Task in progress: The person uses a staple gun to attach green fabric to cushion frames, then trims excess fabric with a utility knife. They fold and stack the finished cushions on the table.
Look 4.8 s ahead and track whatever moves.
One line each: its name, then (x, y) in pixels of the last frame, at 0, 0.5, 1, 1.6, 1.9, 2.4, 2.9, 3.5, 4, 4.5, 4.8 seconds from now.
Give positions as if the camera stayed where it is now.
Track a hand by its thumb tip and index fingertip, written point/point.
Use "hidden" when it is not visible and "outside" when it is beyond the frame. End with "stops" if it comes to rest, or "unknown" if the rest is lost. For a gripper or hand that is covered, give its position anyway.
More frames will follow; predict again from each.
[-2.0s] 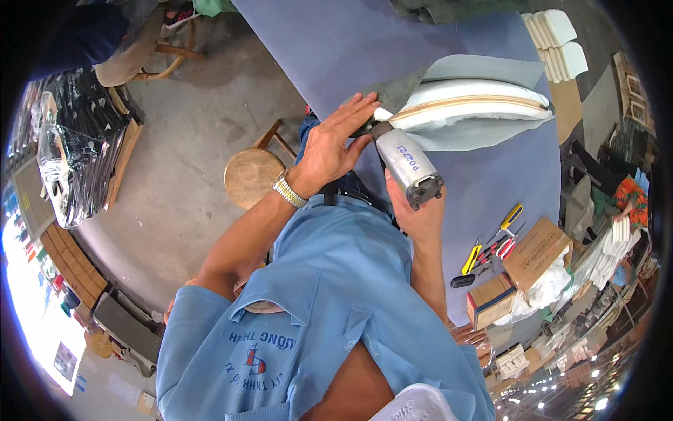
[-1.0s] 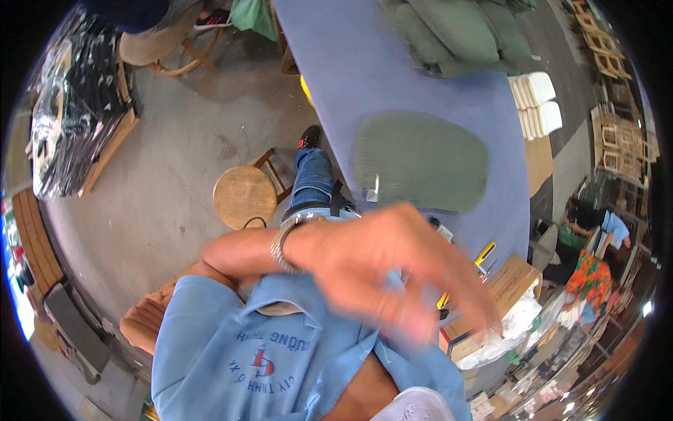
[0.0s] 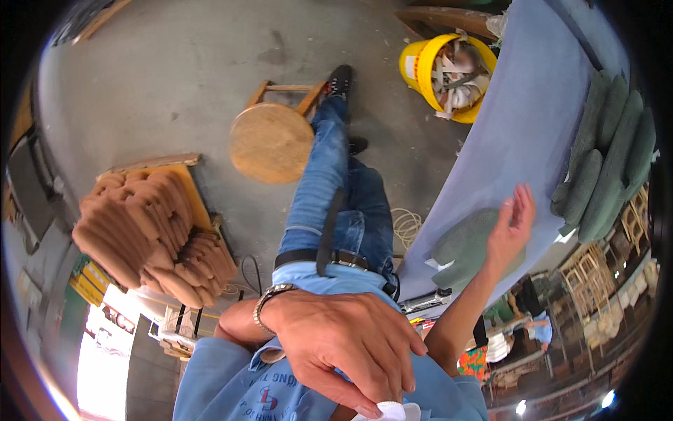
green fabric-covered cushion: (473, 250) (473, 250) (473, 250) (473, 250) (473, 250) (473, 250) (489, 273) (496, 298) (530, 317) (526, 318) (525, 323)
left hand: (370, 416)/(378, 410) (428, 184)/(434, 189) (441, 174)/(450, 177) outside outside outside outside (424, 250)/(473, 256) (466, 282)/(489, 263) (466, 281)/(491, 272) (467, 283)/(492, 275)
right hand: (509, 202)/(519, 190) (483, 171)/(515, 167) (480, 184)/(513, 179) (427, 243)/(437, 223) (426, 282)/(430, 271) (439, 263)/(422, 256) (439, 257)/(411, 253) (464, 282)/(443, 289) (518, 286)/(498, 289) (497, 321)/(493, 313) (431, 287)/(440, 289)

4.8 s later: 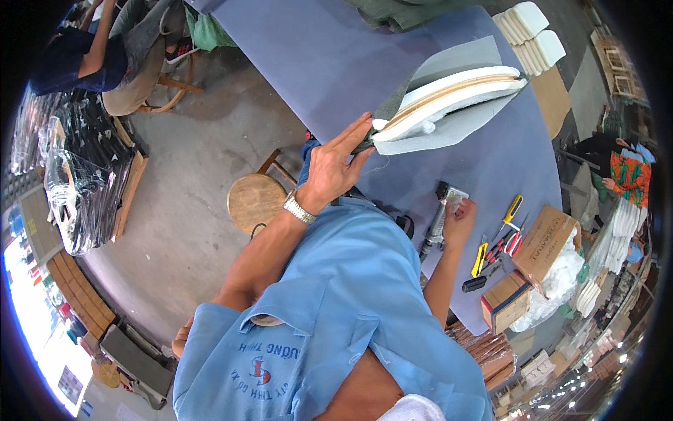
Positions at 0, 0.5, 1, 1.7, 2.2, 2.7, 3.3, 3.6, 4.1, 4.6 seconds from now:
green fabric-covered cushion: (446, 101) (448, 105) (449, 106) (449, 107) (448, 111) (443, 134) (440, 131) (439, 134) (440, 131) (442, 112)
silver pneumatic staple gun: (444, 214) (468, 216) (411, 174) (400, 182) (407, 185) (453, 222) (455, 215) stops
right hand: (449, 205)/(462, 200) (464, 206)/(479, 197) (395, 189)/(405, 152) (387, 192)/(395, 155) (390, 196)/(402, 161) (450, 220)/(466, 210) (403, 153)/(401, 183) (401, 165)/(399, 199) (402, 163)/(395, 197) (383, 143)/(374, 165)

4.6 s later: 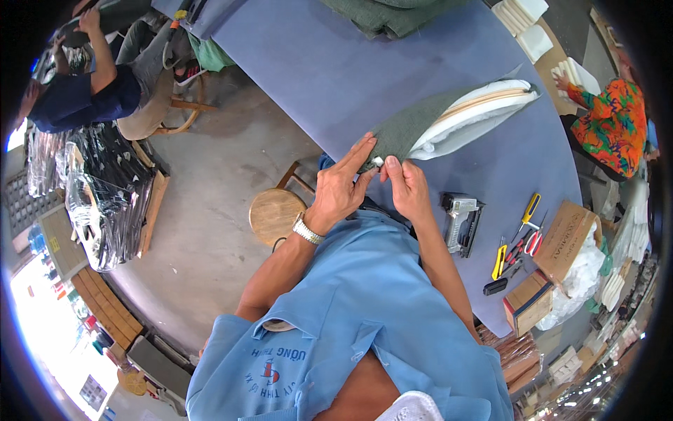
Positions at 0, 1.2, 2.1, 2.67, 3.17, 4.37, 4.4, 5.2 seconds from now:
green fabric-covered cushion: (447, 121) (450, 130) (455, 136) (454, 139) (452, 142) (453, 144) (454, 143) (441, 120)
silver pneumatic staple gun: (462, 221) (462, 221) (461, 219) (425, 215) (420, 213) (410, 212) (410, 212) (471, 226)
left hand: (372, 173)/(371, 140) (394, 175)/(383, 140) (398, 179)/(387, 140) (391, 184)/(384, 143) (386, 188)/(386, 144) (380, 194)/(383, 147) (379, 192)/(381, 146) (387, 151)/(413, 112)
right hand: (390, 158)/(384, 179) (443, 199)/(446, 192) (448, 222)/(460, 208) (409, 228)/(418, 208) (404, 233)/(414, 208) (396, 226)/(404, 209) (395, 223)/(403, 207) (457, 220)/(465, 219)

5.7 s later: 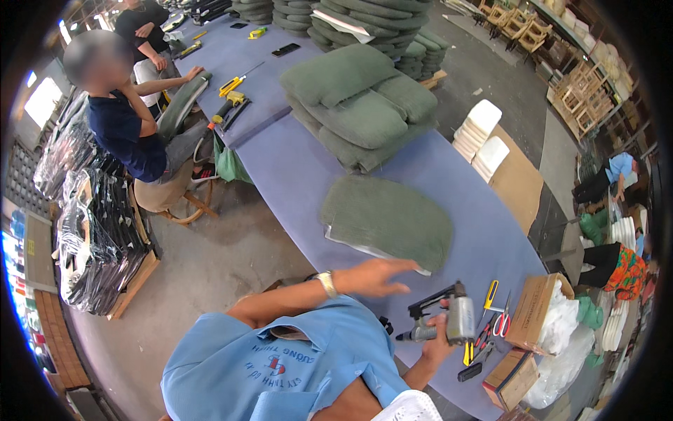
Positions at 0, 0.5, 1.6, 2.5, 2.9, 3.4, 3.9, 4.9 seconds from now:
silver pneumatic staple gun: (444, 318) (446, 307) (418, 299) (429, 305) (416, 306) (404, 313) (390, 306) (413, 312)
strip of staples: (495, 309) (495, 309) (495, 309) (492, 302) (459, 328) (438, 320) (410, 305) hidden
left hand: (403, 293)/(416, 266) (409, 300)/(434, 262) (366, 278)/(385, 265) (388, 291)/(386, 274) (373, 284)/(372, 268) (355, 321)/(367, 301) (348, 318)/(354, 298) (382, 323)/(393, 307)
right hand: (439, 315)/(451, 305) (457, 329)/(462, 294) (440, 359)/(440, 357) (488, 313)/(490, 311) (454, 334)/(451, 332) (453, 312)/(441, 315) (433, 294)/(427, 292) (429, 310)/(409, 307)

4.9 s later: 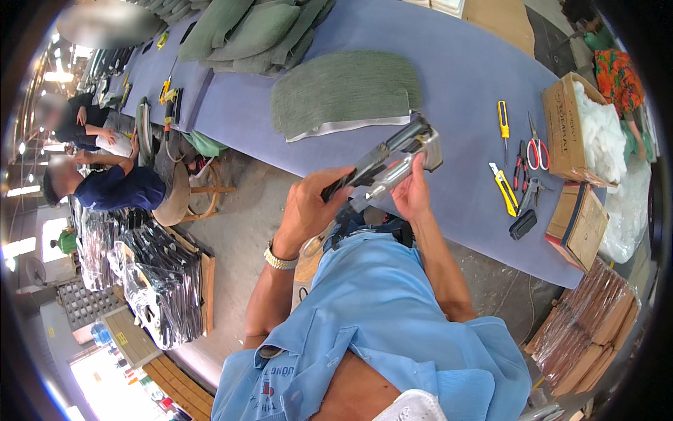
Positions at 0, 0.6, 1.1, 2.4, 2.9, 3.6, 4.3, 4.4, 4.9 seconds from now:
silver pneumatic staple gun: (389, 164) (440, 147) (477, 143) (403, 141) stops
left hand: (348, 190)/(350, 167) (403, 174)/(392, 124) (303, 143)/(298, 132) (312, 140)/(335, 140) (315, 151)/(298, 132) (311, 158)/(298, 135) (306, 155)/(294, 132) (302, 153)/(293, 131) (301, 148)/(295, 135)
right hand: (422, 157)/(397, 163) (444, 161)/(424, 158) (459, 151)/(471, 136) (329, 113)/(339, 137) (307, 119)/(323, 141) (297, 128)/(315, 149) (304, 137)/(318, 157) (303, 137)/(316, 155) (306, 144)/(310, 155)

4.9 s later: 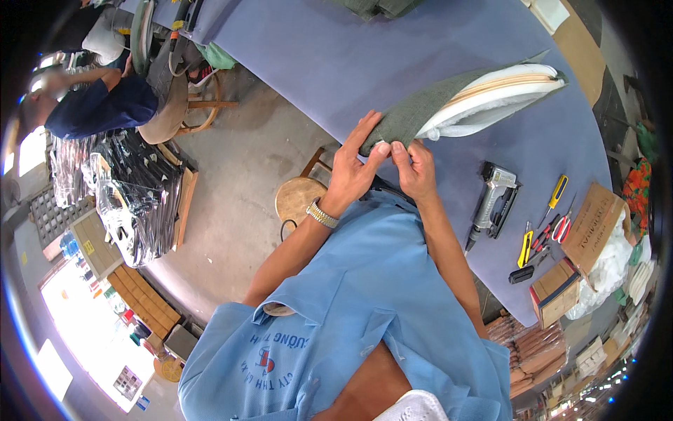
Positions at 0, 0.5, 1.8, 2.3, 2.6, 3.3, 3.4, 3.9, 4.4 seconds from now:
green fabric-covered cushion: (461, 105) (471, 118) (463, 120) (464, 121) (465, 120) (476, 116) stops
silver pneumatic staple gun: (494, 200) (494, 200) (430, 196) (425, 200) (419, 202) (417, 192) (419, 193) (415, 198) (473, 211)
left hand: (385, 145)/(377, 117) (400, 152)/(387, 117) (391, 166)/(394, 120) (386, 173)/(393, 123) (386, 175)/(395, 123) (387, 162)/(390, 115) (386, 162)/(390, 116) (382, 168)/(389, 121) (392, 159)/(382, 115)
right hand: (393, 144)/(389, 154) (399, 167)/(397, 171) (413, 211)/(424, 193) (412, 211)/(419, 194) (407, 212)/(414, 193) (404, 197)/(415, 183) (405, 198)/(415, 184) (401, 209)/(408, 185) (453, 216)/(461, 208)

